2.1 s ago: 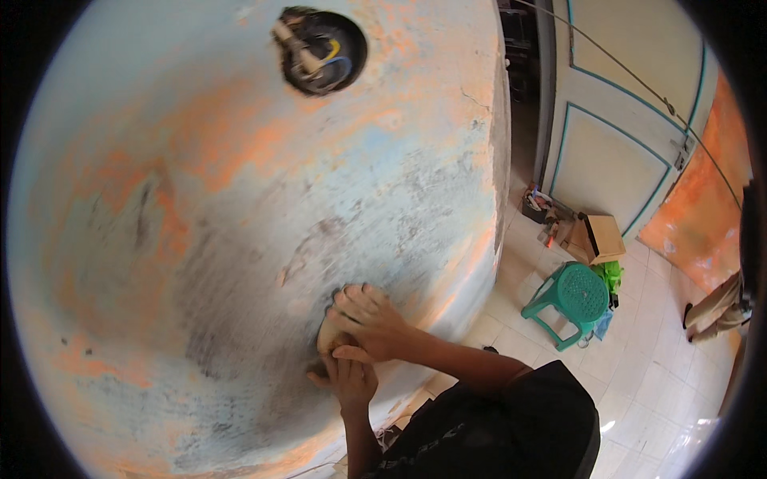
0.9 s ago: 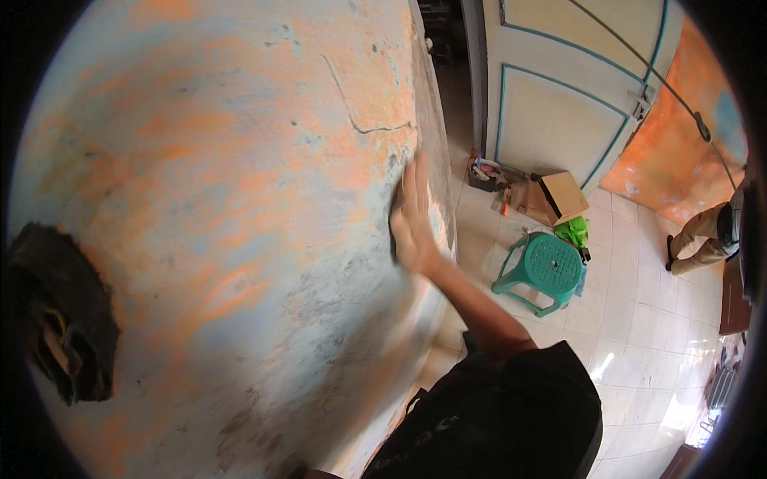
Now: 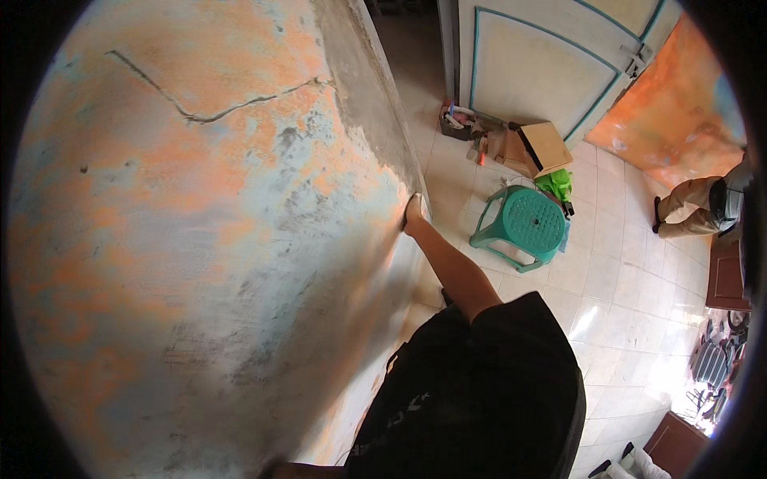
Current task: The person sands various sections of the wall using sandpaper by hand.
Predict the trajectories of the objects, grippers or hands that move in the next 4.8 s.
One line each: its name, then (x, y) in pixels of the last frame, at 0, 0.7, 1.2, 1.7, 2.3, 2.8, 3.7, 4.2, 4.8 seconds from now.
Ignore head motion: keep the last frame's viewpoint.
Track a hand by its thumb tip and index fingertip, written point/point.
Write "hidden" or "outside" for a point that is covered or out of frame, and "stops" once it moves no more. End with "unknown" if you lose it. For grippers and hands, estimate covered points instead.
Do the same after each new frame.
folded piece of sandpaper: (407, 213) (393, 219) (386, 216) (396, 202) (399, 214) (390, 218) (366, 259) (315, 313) hidden
right hand: (414, 189)/(398, 197) (402, 190)/(384, 195) (394, 185)/(373, 189) (401, 187)/(392, 192) (403, 188)/(388, 189) (395, 190)/(385, 189) (361, 267)/(367, 226) (287, 343)/(279, 299) unknown

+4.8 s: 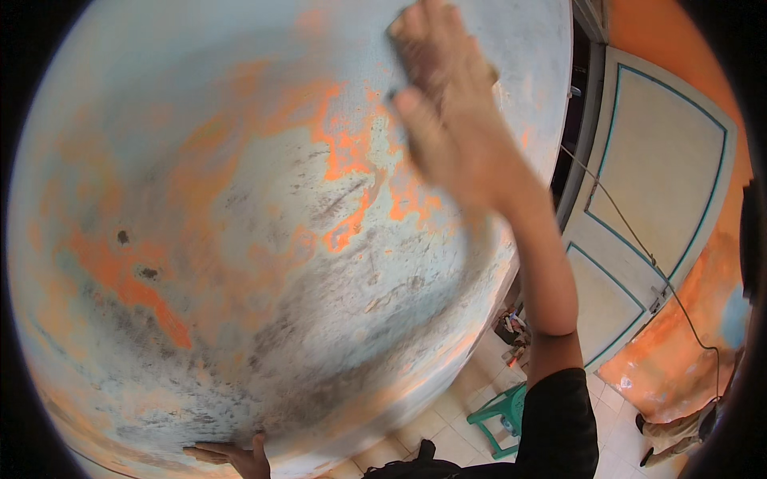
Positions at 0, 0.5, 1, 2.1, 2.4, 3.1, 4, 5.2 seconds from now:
folded piece of sandpaper: (429, 54) (512, 243) (437, 338) (117, 396) hidden (89, 322) (82, 298) (57, 114)
right hand: (392, 99)/(410, 22) (505, 239)/(521, 228) (424, 339)/(445, 323) (126, 391)/(93, 388) unknown

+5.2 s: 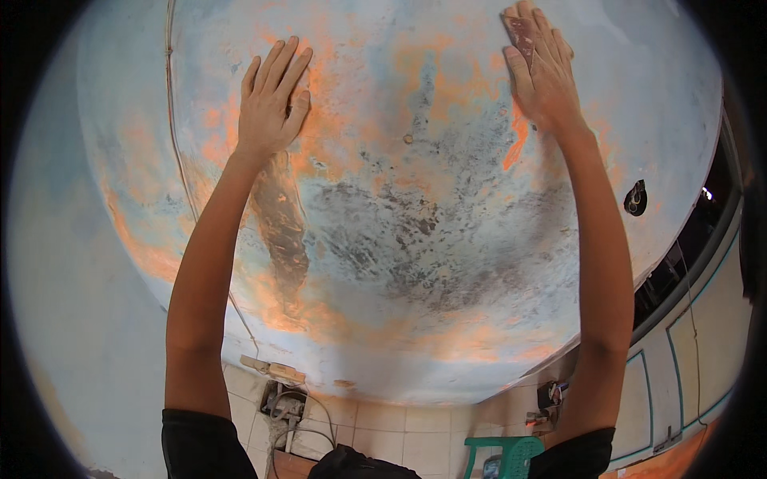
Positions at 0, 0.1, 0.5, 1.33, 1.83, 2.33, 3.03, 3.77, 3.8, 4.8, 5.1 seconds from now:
folded piece of sandpaper: (526, 36) (498, 55) (579, 74) (601, 118) (549, 114) (569, 114) (582, 139) (600, 160) (594, 164) (323, 90) (294, 76)
right hand: (497, 59)/(497, 26) (469, 89)/(462, 57) (551, 93)/(551, 66) (587, 128)/(594, 105) (515, 137)/(511, 110) (541, 128)/(541, 106) (595, 147)/(597, 132) (575, 169)/(590, 145) (570, 176)/(585, 152) (324, 115)/(310, 92) (303, 99)/(287, 77)

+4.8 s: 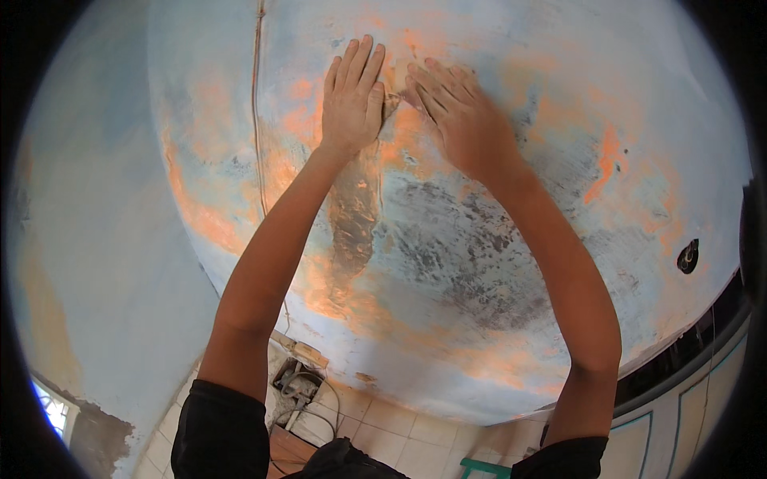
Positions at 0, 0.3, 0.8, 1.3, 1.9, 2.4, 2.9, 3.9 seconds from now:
folded piece of sandpaper: (429, 86) (401, 65) (372, 51) (416, 91) (357, 46) (384, 39) (381, 38) (380, 45)
right hand: (426, 111)/(415, 86) (406, 91)/(393, 65) (368, 68)/(355, 46) (425, 109)/(407, 88) (360, 65)/(348, 42) (382, 62)/(366, 35) (385, 63)/(364, 34) (372, 75)/(365, 47)

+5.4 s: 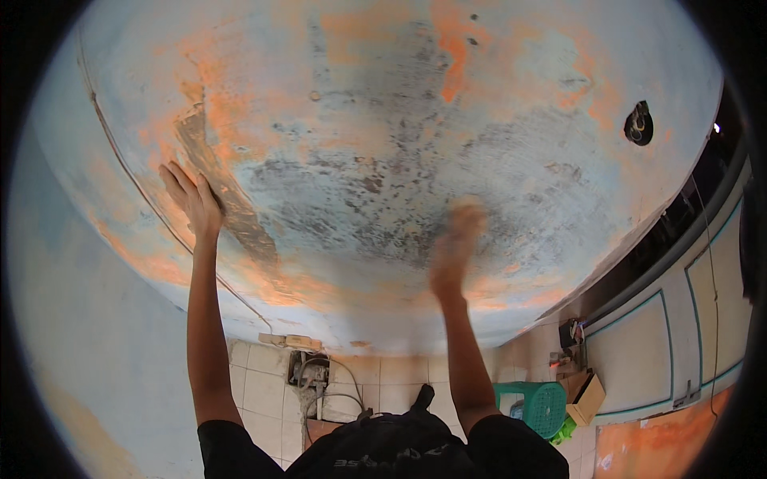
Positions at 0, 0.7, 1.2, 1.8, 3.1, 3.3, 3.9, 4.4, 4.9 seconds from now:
folded piece of sandpaper: (465, 218) (520, 246) (544, 263) (519, 263) (567, 260) (521, 255) (494, 249) (407, 247) (339, 233)
left hand: (202, 176)/(171, 161) (382, 249)/(331, 243) (375, 266)/(327, 249) (368, 277)/(330, 250) (369, 283)/(330, 252) (372, 282)/(330, 253) (374, 280)/(329, 257) (418, 291)/(401, 266) (357, 267)/(342, 241)
right hand: (441, 238)/(465, 214) (506, 258)/(523, 240) (520, 270)/(531, 259) (511, 278)/(522, 257) (547, 267)/(559, 252) (516, 270)/(522, 250) (490, 270)/(496, 245) (400, 276)/(397, 246) (347, 259)/(343, 221)

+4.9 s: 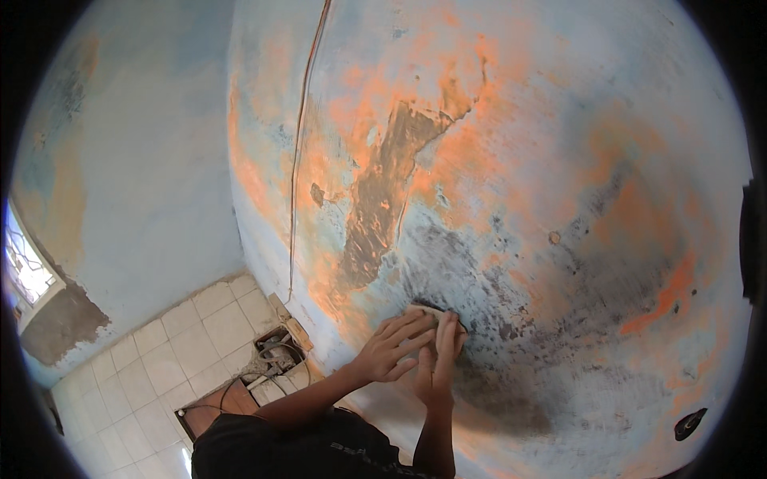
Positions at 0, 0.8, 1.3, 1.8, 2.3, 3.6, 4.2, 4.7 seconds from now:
folded piece of sandpaper: (434, 323) (358, 252) (349, 262) (364, 258) (364, 254) (369, 265) (349, 237) (351, 236)
left hand: (420, 360)/(430, 333) (365, 276)/(359, 242) (358, 283)/(352, 251) (369, 282)/(375, 250) (364, 276)/(380, 244) (371, 289)/(379, 258) (359, 261)/(359, 231) (361, 259)/(359, 232)
right hand: (419, 349)/(445, 318) (516, 382)/(561, 390) unknown

